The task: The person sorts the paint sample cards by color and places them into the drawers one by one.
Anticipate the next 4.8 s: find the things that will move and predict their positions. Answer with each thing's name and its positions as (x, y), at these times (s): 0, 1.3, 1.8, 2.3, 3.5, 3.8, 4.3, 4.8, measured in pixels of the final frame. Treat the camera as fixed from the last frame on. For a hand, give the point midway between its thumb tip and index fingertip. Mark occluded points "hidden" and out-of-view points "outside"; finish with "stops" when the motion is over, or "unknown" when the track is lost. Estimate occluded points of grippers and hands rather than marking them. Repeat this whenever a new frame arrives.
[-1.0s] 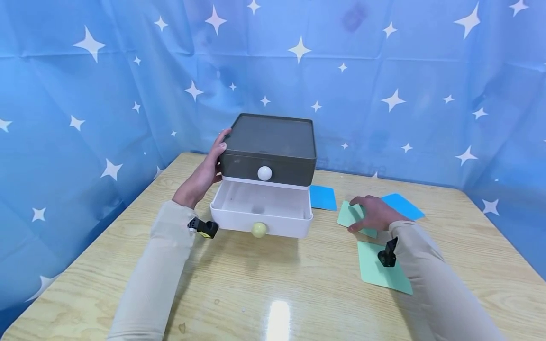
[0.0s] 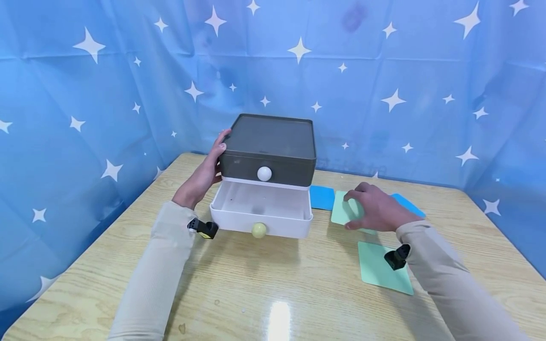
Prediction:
light green paint sample card: (350, 211) (300, 213) (283, 214) (279, 210) (280, 210) (277, 205) (269, 203) (269, 203)
right hand: (351, 214) (301, 222) (282, 222) (279, 217) (282, 215) (283, 210) (293, 207) (338, 211)

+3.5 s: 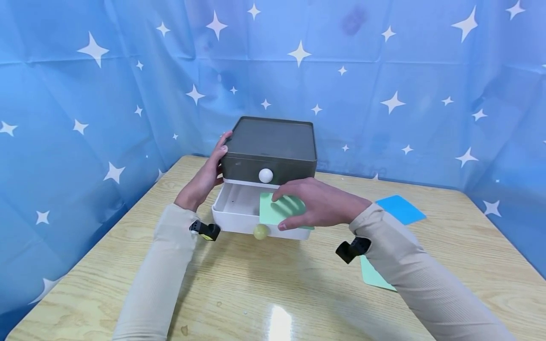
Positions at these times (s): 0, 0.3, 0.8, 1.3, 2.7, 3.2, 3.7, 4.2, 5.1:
light green paint sample card: (282, 210) (279, 205) (271, 203) stops
light green paint sample card: (376, 275) (376, 275) (376, 275) (376, 275) (381, 269) (377, 267) (369, 245) (337, 218) (294, 212)
right hand: (283, 216) (284, 211) (294, 208) (339, 212) (376, 274) (373, 272) (364, 250) (335, 226) (290, 221)

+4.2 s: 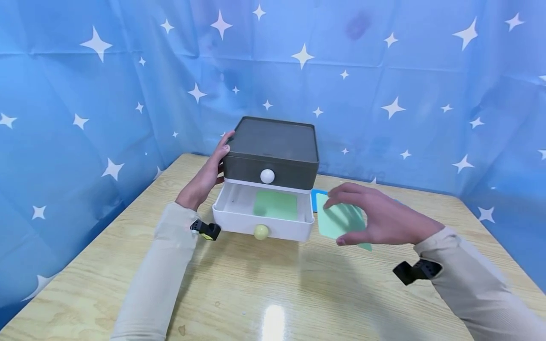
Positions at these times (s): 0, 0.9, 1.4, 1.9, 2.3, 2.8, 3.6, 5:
light green paint sample card: (341, 220) (297, 213) (283, 212) (283, 205) (283, 206) (283, 205) (283, 205) (282, 199)
right hand: (337, 228) (293, 222) (279, 219) (279, 212) (280, 213) (277, 219) (273, 246) (269, 222)

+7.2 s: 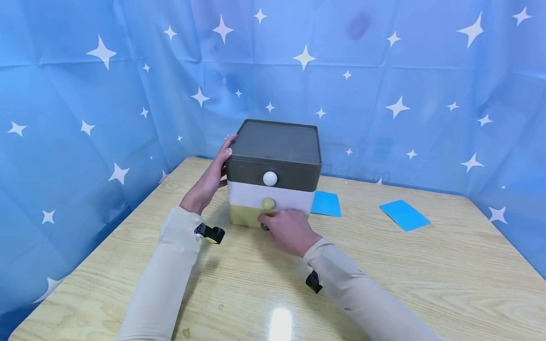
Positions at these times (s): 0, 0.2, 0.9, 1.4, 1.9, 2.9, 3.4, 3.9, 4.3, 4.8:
olive drawer with gray knob: (257, 218) (256, 218) (256, 223) (261, 230) (264, 238) (264, 240) stops
right hand: (271, 227) (271, 227) (271, 234) (272, 247) (276, 258) (271, 265) (272, 263) (326, 238) (332, 219) (336, 204)

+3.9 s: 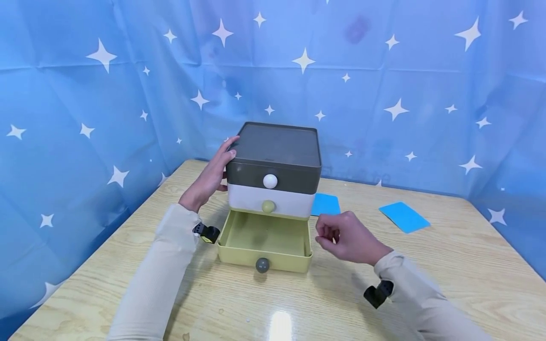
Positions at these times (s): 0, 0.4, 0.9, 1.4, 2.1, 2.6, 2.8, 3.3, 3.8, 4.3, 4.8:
blue paint sample card: (325, 205) (325, 205) (327, 205) (326, 206) (326, 207) (329, 211) (336, 217) (338, 230) (337, 237) (305, 239) (286, 239)
right hand: (327, 240) (332, 221) (335, 206) (332, 204) (331, 208) (338, 215) (342, 221) (346, 237) (344, 243) (318, 247) (297, 245)

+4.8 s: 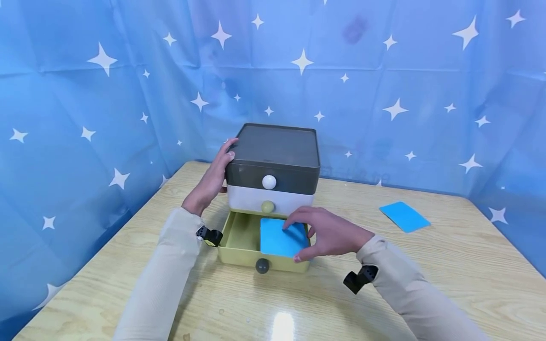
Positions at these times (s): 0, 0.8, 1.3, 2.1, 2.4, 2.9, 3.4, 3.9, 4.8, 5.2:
blue paint sample card: (404, 217) (404, 217) (404, 217) (404, 217) (404, 217) (404, 217) (400, 213) (399, 215) (378, 221) (357, 226)
right hand: (295, 245) (294, 242) (297, 242) (338, 225) (357, 218) (387, 216) (414, 217) (411, 219) (391, 230) (368, 236)

